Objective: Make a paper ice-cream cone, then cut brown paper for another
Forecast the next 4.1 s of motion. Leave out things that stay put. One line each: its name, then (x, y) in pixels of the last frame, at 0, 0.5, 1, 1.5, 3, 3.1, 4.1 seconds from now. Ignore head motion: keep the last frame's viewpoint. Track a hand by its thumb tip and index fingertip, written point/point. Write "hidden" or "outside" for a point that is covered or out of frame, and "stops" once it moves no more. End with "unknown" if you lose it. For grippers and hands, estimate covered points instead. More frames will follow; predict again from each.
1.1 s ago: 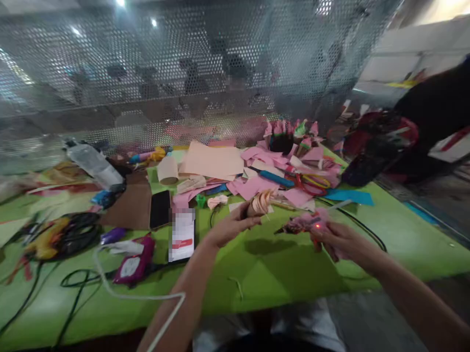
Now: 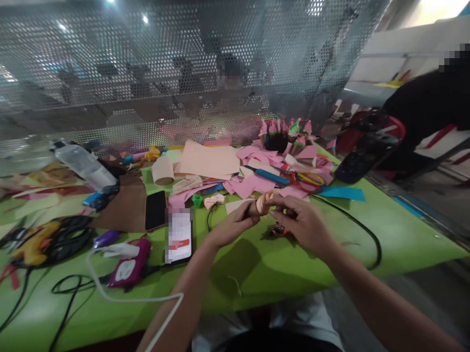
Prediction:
right hand: (272, 211)/(264, 207) (269, 213)/(264, 215) stops

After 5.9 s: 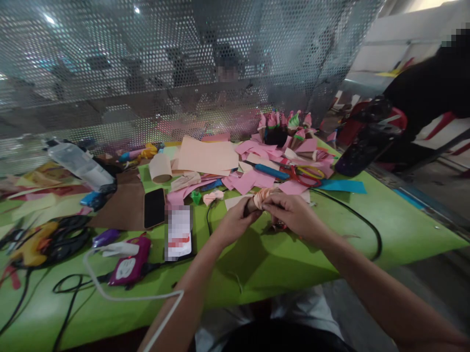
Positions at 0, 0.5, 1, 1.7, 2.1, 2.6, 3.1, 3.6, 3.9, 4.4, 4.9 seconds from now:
brown paper cone with peach swirl: (258, 200) (255, 197) (256, 196) (255, 194) (254, 193) (257, 194) (257, 195) (255, 196) stops
left hand: (261, 212)/(260, 202) (258, 209)/(257, 198) (257, 205)/(256, 199) (255, 202)/(255, 198) (254, 205)/(250, 193) (257, 206)/(254, 195) (258, 207)/(255, 194) (257, 210)/(248, 194) (249, 209)/(244, 198) (252, 209)/(247, 196) (252, 209)/(248, 195)
right hand: (263, 206)/(265, 215) (268, 200)/(261, 204) (271, 201)/(262, 200) (269, 206)/(260, 205) (267, 203)/(261, 201) (265, 203)/(260, 204) (267, 204)/(262, 205) (269, 203)/(266, 202) (274, 203)/(267, 199) (268, 209)/(260, 202) (266, 212)/(256, 204)

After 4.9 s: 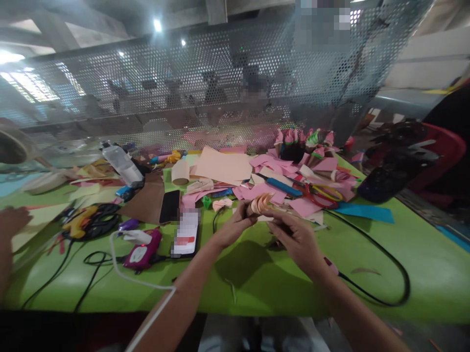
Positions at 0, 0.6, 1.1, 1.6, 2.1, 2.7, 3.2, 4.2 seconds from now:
brown paper cone with peach swirl: (258, 205) (260, 207) (265, 210) (266, 211) (267, 212) (243, 194) (257, 211) (264, 230)
pink hot glue gun: (279, 243) (279, 243) (279, 243) (279, 243) (279, 243) (279, 243) (296, 249) (304, 214)
left hand: (256, 219)/(255, 205) (259, 221)/(258, 208) (264, 224)/(262, 209) (264, 224)/(263, 210) (265, 225)/(264, 211) (243, 209)/(241, 197) (250, 219)/(255, 208) (257, 228)/(263, 226)
right hand: (269, 224)/(261, 214) (270, 224)/(262, 215) (271, 220)/(272, 221) (274, 219)/(273, 219) (275, 219)/(275, 220) (299, 231)/(300, 224) (322, 264)/(320, 256) (317, 236)/(315, 231)

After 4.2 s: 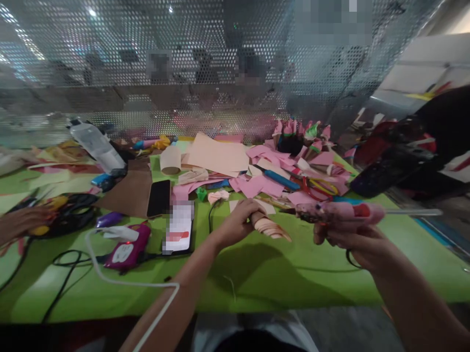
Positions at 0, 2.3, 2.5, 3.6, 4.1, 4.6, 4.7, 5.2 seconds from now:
brown paper cone with peach swirl: (265, 225) (271, 230) (271, 230) (271, 231) (268, 228) (270, 223) (271, 222) (276, 222)
pink hot glue gun: (344, 215) (332, 228) (332, 229) (331, 234) (337, 232) (309, 230) (305, 232) (298, 239)
left hand: (257, 223)/(264, 221) (257, 230)/(267, 224) (258, 231)/(267, 224) (258, 234)/(267, 227) (259, 233)/(267, 224) (265, 232)/(268, 217) (266, 231)/(269, 215) (270, 232)/(274, 213)
right hand: (326, 233)/(320, 226) (325, 239)/(341, 250) unknown

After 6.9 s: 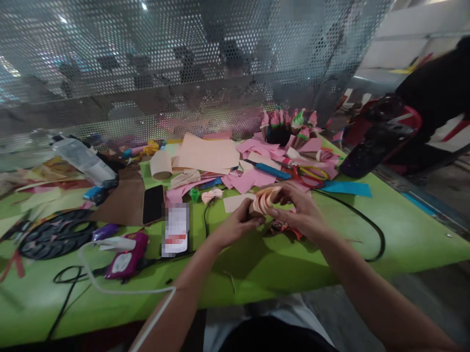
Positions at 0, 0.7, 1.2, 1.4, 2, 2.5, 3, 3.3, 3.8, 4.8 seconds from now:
brown paper cone with peach swirl: (263, 202) (260, 198) (241, 187) (234, 184) (237, 187) (228, 209) (236, 216) (236, 213) (237, 209) (235, 214)
left hand: (266, 220)/(265, 203) (266, 218)/(267, 202) (253, 202)/(247, 196) (245, 198)/(238, 196) (247, 198)/(244, 200) (240, 221)/(223, 202) (236, 225)/(227, 227) (238, 224)/(227, 227) (274, 241)/(261, 216) (280, 244)/(272, 220)
right hand: (265, 209)/(263, 195) (256, 215)/(255, 198) (276, 199)/(271, 188) (285, 201)/(281, 201) (295, 198)/(293, 201) (305, 221)/(308, 225) (328, 229)/(328, 216) (332, 226)/(334, 214) (337, 227)/(336, 218) (336, 228)/(333, 220)

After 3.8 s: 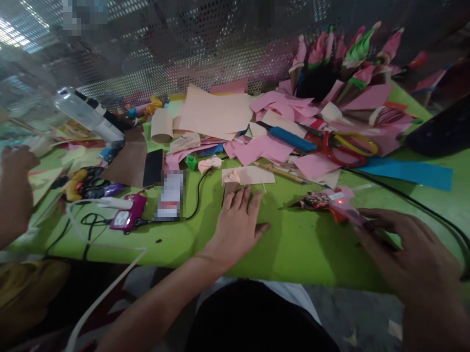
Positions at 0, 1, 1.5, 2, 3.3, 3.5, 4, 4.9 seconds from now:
green paper swirl: (192, 161) (192, 161) (192, 161) (192, 161) (192, 161) (192, 161) (192, 161) (209, 160)
left hand: (268, 224)/(259, 194) (273, 229)/(271, 201) (228, 329)/(246, 292) (210, 287)/(209, 298) (234, 213)/(235, 210) (231, 212)/(229, 214) (221, 216)/(226, 222) (193, 163)/(184, 156)
right hand: (355, 224)/(359, 212) (353, 224)/(354, 213) (367, 224)/(380, 214) (300, 244)/(295, 246) (237, 206)/(253, 217) (232, 208)/(251, 219) (239, 204)/(248, 210) (263, 207)/(259, 191)

